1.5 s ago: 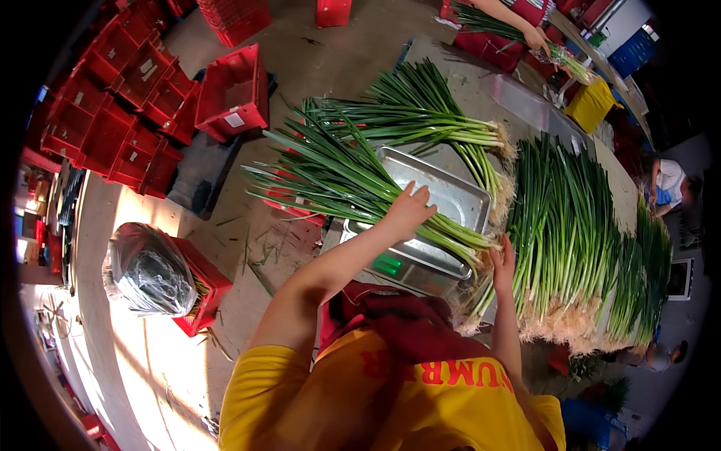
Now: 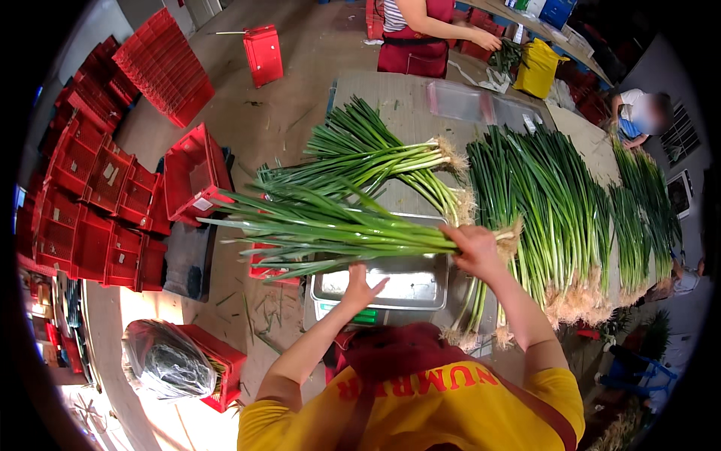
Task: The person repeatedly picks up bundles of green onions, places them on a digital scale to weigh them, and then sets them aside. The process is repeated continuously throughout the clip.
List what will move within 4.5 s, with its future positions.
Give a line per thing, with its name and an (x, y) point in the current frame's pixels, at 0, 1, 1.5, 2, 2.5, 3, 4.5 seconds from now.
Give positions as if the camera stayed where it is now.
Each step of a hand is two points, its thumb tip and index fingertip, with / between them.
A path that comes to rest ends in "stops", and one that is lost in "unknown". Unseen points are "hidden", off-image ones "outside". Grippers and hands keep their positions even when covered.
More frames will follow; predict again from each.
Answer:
bundle of green onions: (366, 235) (400, 152) (415, 53) stops
bundle of green onions: hidden hidden hidden hidden (478, 267) (486, 249) (480, 247)
left hand: (383, 276)/(371, 255) (306, 265)/(305, 261) (388, 282)/(388, 274) (389, 292)/(391, 287) (396, 290)/(398, 286) (407, 290)/(409, 287) (400, 295)/(401, 292)
right hand: (458, 249)/(445, 224) (441, 209)/(457, 185) (470, 283)/(479, 270) (486, 295)/(495, 288) (488, 289)/(498, 285) (474, 297)/(494, 281) (495, 292)/(499, 289)

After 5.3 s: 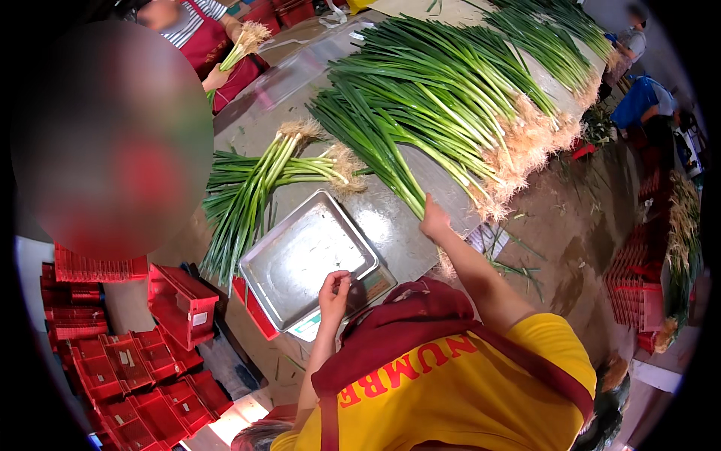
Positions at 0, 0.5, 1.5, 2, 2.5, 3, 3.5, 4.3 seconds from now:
bundle of green onions: (394, 175) (395, 184) (420, 197) (392, 208) (286, 288) (285, 281) (291, 278) (301, 273)
left hand: (346, 278)/(346, 275) (311, 309)/(310, 307) (313, 292)/(313, 289) (336, 277)/(324, 253) (202, 316)/(206, 286) (258, 316)/(227, 322) (307, 276)/(286, 261) (277, 303)/(256, 291)
right hand: (423, 225)/(429, 197) (424, 233)/(413, 223) (446, 267)/(439, 253) (436, 278)/(413, 240) (365, 289)/(330, 274) (347, 256)/(329, 247) (382, 183)/(381, 172) (432, 170)/(441, 146)

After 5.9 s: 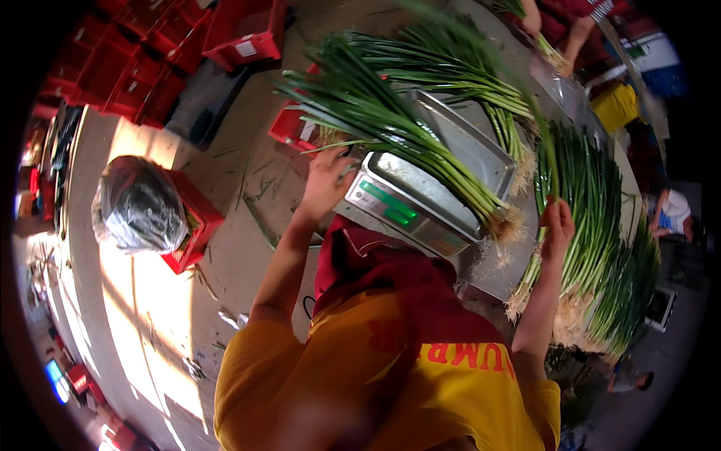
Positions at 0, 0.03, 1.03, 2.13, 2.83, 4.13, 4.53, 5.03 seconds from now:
bundle of green onions: (406, 147) (406, 147) (421, 159) (452, 144) (480, 73) (501, 102) stops
single green onion: (543, 133) (539, 137) (573, 221) (573, 221) hidden hidden hidden hidden
left hand: (351, 173)/(352, 161) (348, 174)/(350, 161) (430, 174)/(450, 162) (395, 113)/(412, 111) (335, 121)/(321, 114) (401, 136)/(395, 115) (389, 144)/(384, 129) (396, 157)/(392, 145)
right hand: (557, 206)/(551, 199) (553, 208)/(547, 200) (521, 245)/(507, 231) (511, 194)/(514, 175) (501, 141)/(513, 126) (522, 254)/(529, 254) (552, 265)/(556, 265) (584, 267)/(604, 274)

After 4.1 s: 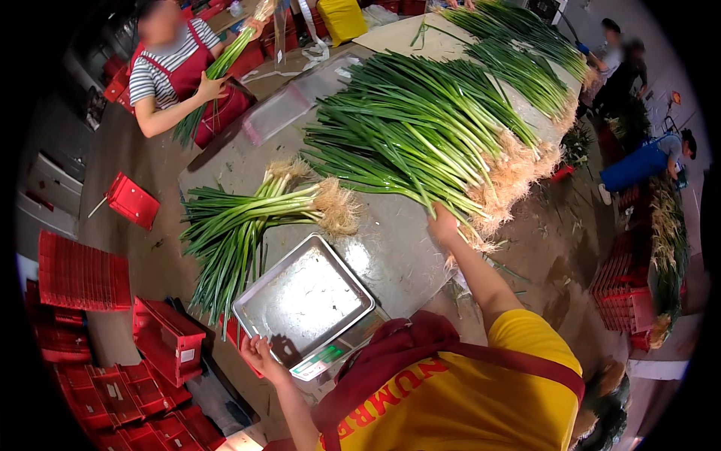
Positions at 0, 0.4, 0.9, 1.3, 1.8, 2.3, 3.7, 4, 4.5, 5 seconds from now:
bundle of green onions: hidden hidden hidden (434, 107) (445, 109) (442, 152) (302, 309) stops
left hand: (261, 341)/(246, 336) (263, 353)/(254, 349) (270, 359)/(263, 355) (284, 360)/(278, 357) (287, 345)/(282, 341) (288, 331)/(284, 327) (333, 296)/(311, 285) (314, 307)/(284, 300) (323, 334)/(302, 288) (314, 329)/(294, 292)
right hand: (429, 218)/(433, 207) (453, 182)/(455, 174) (472, 127)/(487, 100) (474, 127)/(489, 114) (483, 133)/(488, 122) (463, 207)/(472, 183) (359, 303)/(339, 288) (353, 302)/(331, 287) (396, 235)/(390, 227) (389, 242)/(385, 230)

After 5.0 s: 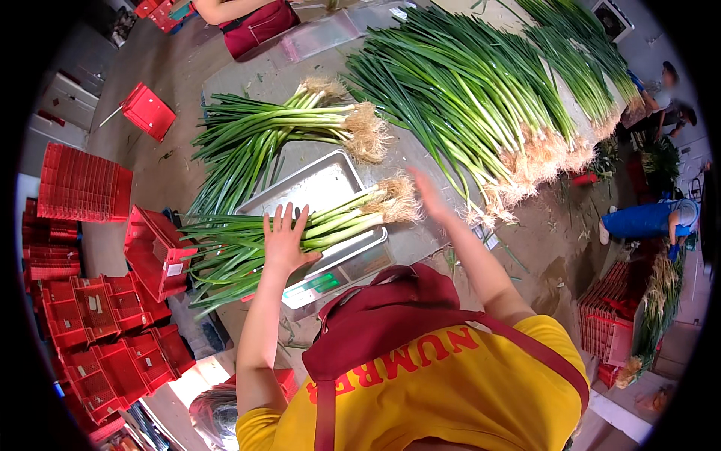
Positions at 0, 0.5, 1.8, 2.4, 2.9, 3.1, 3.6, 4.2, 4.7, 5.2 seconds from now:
bundle of green onions: (304, 235) (291, 246) (275, 253) (293, 240) (282, 236) (282, 232) (273, 237) (255, 166) (279, 121) (291, 126)
left hand: (316, 253)/(304, 209) (265, 280)/(241, 263) (251, 312)/(231, 304) (323, 253)/(317, 205) (320, 237)/(317, 213) (321, 235)/(318, 213) (306, 239)/(290, 219) (269, 216)/(239, 204) (251, 264)/(234, 258) (252, 261)/(237, 249)
right hand: (414, 179)/(410, 167) (453, 185)/(456, 191) (487, 144)/(490, 140) (417, 150)/(412, 142) (363, 229)/(336, 199) (360, 224)/(328, 202) (355, 219)/(342, 208) (336, 143)/(317, 125) (341, 149)/(331, 114) (400, 159)/(406, 137)

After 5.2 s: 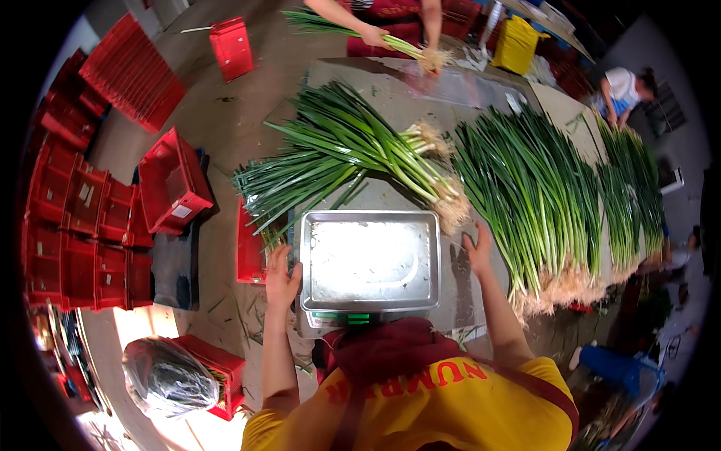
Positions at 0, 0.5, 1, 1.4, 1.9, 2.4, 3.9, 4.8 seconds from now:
bundle of green onions: hidden (496, 228) (496, 222) (479, 228) (480, 229) (489, 230) stops
left hand: (297, 266)/(288, 248) (283, 278)/(302, 274) (249, 275)/(253, 268) (278, 277)/(279, 271) (288, 282)/(289, 279) (312, 291)/(312, 287) stops
right hand: (465, 238)/(478, 222) (427, 284)/(412, 286) (502, 270)/(511, 262) (482, 283)/(488, 275) (478, 282)/(488, 273) (511, 265)/(521, 256) (542, 244)/(552, 238) (493, 286)/(507, 267)

